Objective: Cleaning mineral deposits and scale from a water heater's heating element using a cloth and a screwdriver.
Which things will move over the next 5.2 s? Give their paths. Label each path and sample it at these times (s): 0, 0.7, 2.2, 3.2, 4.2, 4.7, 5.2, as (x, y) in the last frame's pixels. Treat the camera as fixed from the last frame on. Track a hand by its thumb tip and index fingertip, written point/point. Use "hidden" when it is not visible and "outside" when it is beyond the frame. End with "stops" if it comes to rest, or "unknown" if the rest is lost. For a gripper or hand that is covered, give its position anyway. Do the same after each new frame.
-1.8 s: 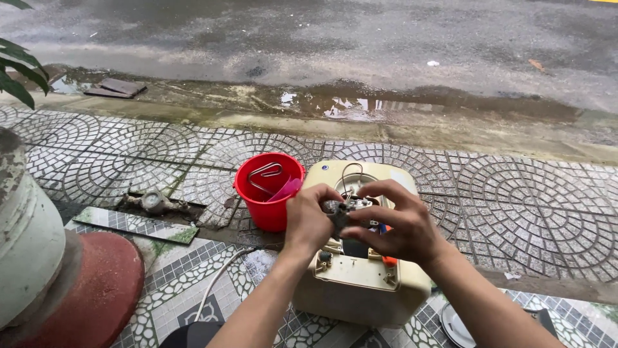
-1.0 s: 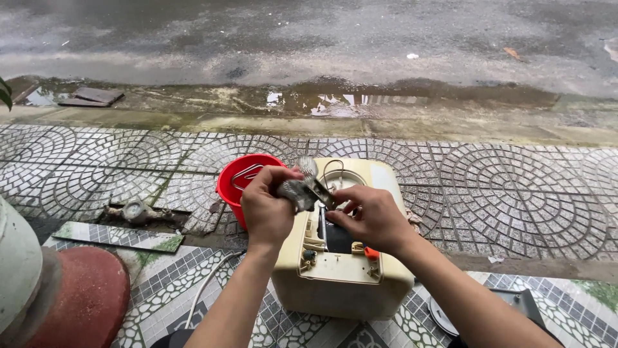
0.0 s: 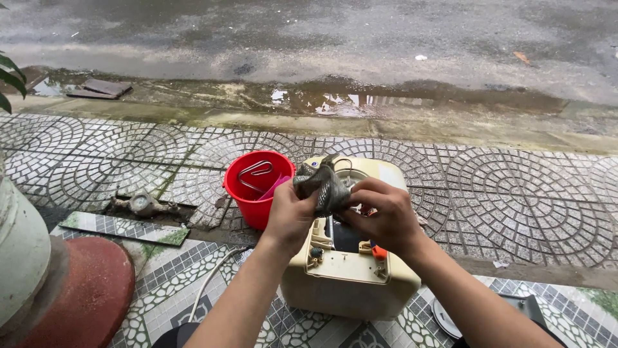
gray mesh scrubbing cloth: (321, 188) (318, 185) (251, 154) (304, 180) (313, 177) (331, 187) (335, 186)
left hand: (336, 186)/(332, 180) (328, 182)/(330, 176) (260, 155)/(248, 152) (321, 176)/(296, 173) (327, 185)/(305, 179) (349, 200)/(331, 190) (357, 198)/(337, 185)
right hand: (338, 206)/(345, 204) (338, 212)/(342, 208) (362, 194)/(357, 184) (327, 202)/(320, 199) (327, 218)/(319, 217) (336, 220)/(331, 216) (358, 189)/(360, 158)

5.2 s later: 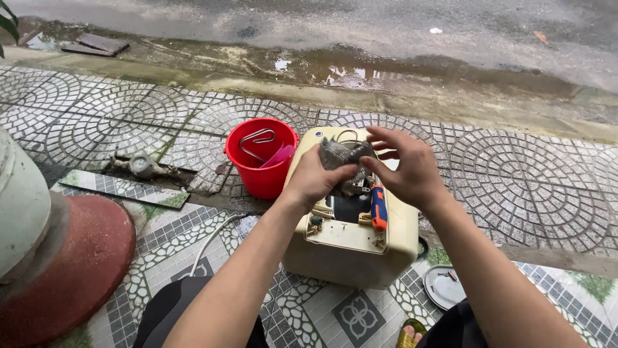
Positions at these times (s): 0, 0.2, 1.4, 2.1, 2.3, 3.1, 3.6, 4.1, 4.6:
gray mesh scrubbing cloth: (342, 156) (346, 161) (316, 154) (323, 152) (314, 149) (328, 150) (334, 150) (346, 139) (347, 134)
left hand: (364, 168)/(343, 155) (369, 177)/(355, 160) (312, 166)/(307, 148) (331, 153)/(315, 132) (318, 155)/(304, 141) (332, 155)/(320, 148) (339, 149)/(327, 143) (339, 146)/(334, 133) (327, 133)/(340, 125)
right hand: (365, 160)/(370, 128) (363, 158)/(363, 144) (446, 174)/(438, 164) (332, 189)/(327, 195) (344, 167)/(338, 172) (346, 167)/(340, 165) (348, 167)/(343, 163) (353, 152)/(346, 149) (353, 163)/(348, 151)

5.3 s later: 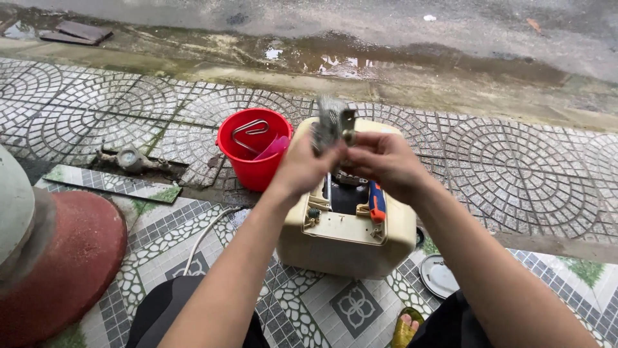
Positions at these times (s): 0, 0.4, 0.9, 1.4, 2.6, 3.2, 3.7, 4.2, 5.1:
gray mesh scrubbing cloth: (327, 126) (302, 115) (344, 141) (314, 135) (350, 142) (354, 135) (335, 136) (344, 146) (317, 193)
flat metal bracket: (348, 126) (340, 135) (335, 140) (329, 145) (345, 129) (350, 119) (393, 112) (401, 115) (380, 129)
left hand: (345, 145)/(339, 138) (325, 125)/(305, 113) (344, 143)/(334, 137) (319, 135)/(307, 137) (350, 154)/(349, 122) (334, 150)/(347, 127) (324, 124)/(320, 111) (339, 134)/(335, 135) (325, 124)/(320, 134)
right hand: (347, 152)/(343, 141) (343, 151)/(339, 142) (334, 165)/(333, 155) (323, 169)/(319, 155) (349, 138)/(342, 153) (357, 124)/(348, 146) (367, 122)/(372, 124) (373, 131)/(381, 127) (378, 124)/(366, 117)

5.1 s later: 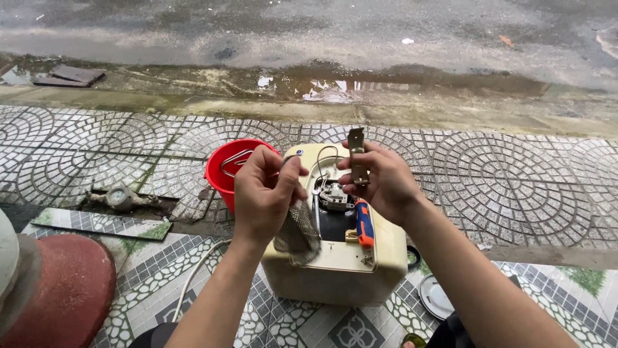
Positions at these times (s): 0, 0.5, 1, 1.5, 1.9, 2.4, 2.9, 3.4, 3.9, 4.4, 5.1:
gray mesh scrubbing cloth: (296, 228) (284, 222) (288, 228) (298, 227) (289, 229) (286, 227) (289, 229) (291, 230) (290, 230) (296, 233) (302, 234)
flat metal bracket: (358, 157) (369, 144) (328, 161) (322, 166) (322, 163) (318, 169) (320, 168) (320, 165) (318, 170) (323, 165) (326, 170)
left hand: (299, 159)/(296, 168) (298, 156)/(297, 145) (291, 148)/(299, 156) (324, 169)/(324, 160) (313, 168)/(316, 161) (311, 174)/(316, 165) (317, 172)/(316, 164) (308, 161)/(309, 169) (310, 163)/(307, 167) (316, 167)/(318, 162) (321, 173)/(319, 166)
right hand: (355, 152)/(344, 146) (373, 147)/(364, 145) (334, 167)/(328, 159) (332, 175)/(322, 163) (330, 176)/(322, 160) (323, 181)/(317, 164) (326, 181)/(319, 161) (327, 177)/(319, 160) (324, 182)/(318, 161) (329, 180)/(321, 160) (332, 174)/(325, 166)

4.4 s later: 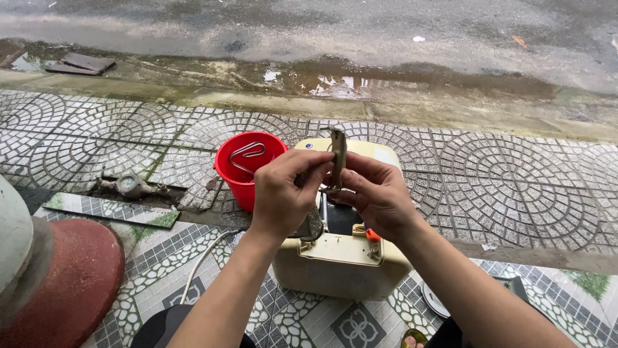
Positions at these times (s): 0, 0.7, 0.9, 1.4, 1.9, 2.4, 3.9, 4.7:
gray mesh scrubbing cloth: (310, 223) (315, 225) (323, 230) (314, 245) (316, 240) (305, 252) (340, 209) (360, 211)
flat metal bracket: (338, 159) (340, 164) (343, 170) (344, 183) (346, 181) (350, 179) (336, 185) (371, 171)
left hand: (332, 160)/(334, 155) (336, 166)/(334, 159) (344, 170)/(338, 159) (346, 193)/(341, 168) (334, 197)/(344, 183) (341, 207)/(350, 202) (335, 169)/(334, 175) (368, 186)/(367, 188)
right hand: (343, 173)/(335, 154) (345, 168)/(339, 159) (352, 167)/(347, 161) (351, 171)/(352, 170) (362, 163)/(358, 164) (364, 161)/(364, 162) (320, 217)/(348, 145) (364, 166)/(361, 162)

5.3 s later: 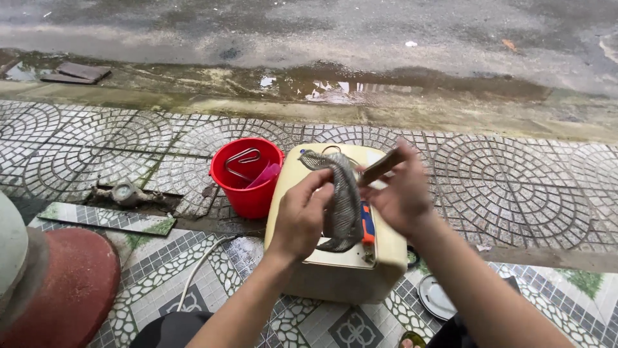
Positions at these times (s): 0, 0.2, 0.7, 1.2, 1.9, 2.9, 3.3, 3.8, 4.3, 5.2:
gray mesh scrubbing cloth: (338, 201) (343, 203) (342, 202) (342, 204) (349, 195) (340, 205) (377, 204) (378, 208) (301, 229) (272, 220)
flat metal bracket: (380, 166) (374, 167) (358, 170) (342, 172) hidden hidden hidden (446, 207) hidden hidden
left hand: (336, 185)/(341, 174) (352, 202)/(341, 174) (345, 198)/(336, 171) (342, 185)/(327, 192) (360, 200)/(356, 193) (330, 205)/(328, 203) (358, 198)/(360, 190) (360, 212)/(372, 194) (277, 235)/(289, 212) (262, 236)/(270, 215)
right hand: (401, 139)/(386, 161) (349, 159)/(331, 181) (359, 158)/(325, 172) (321, 222)/(340, 157) (354, 165)/(354, 187) (345, 195)/(340, 184) (386, 182)/(382, 185) (458, 202)/(454, 195) (449, 299)/(451, 303) (439, 234)/(448, 239)

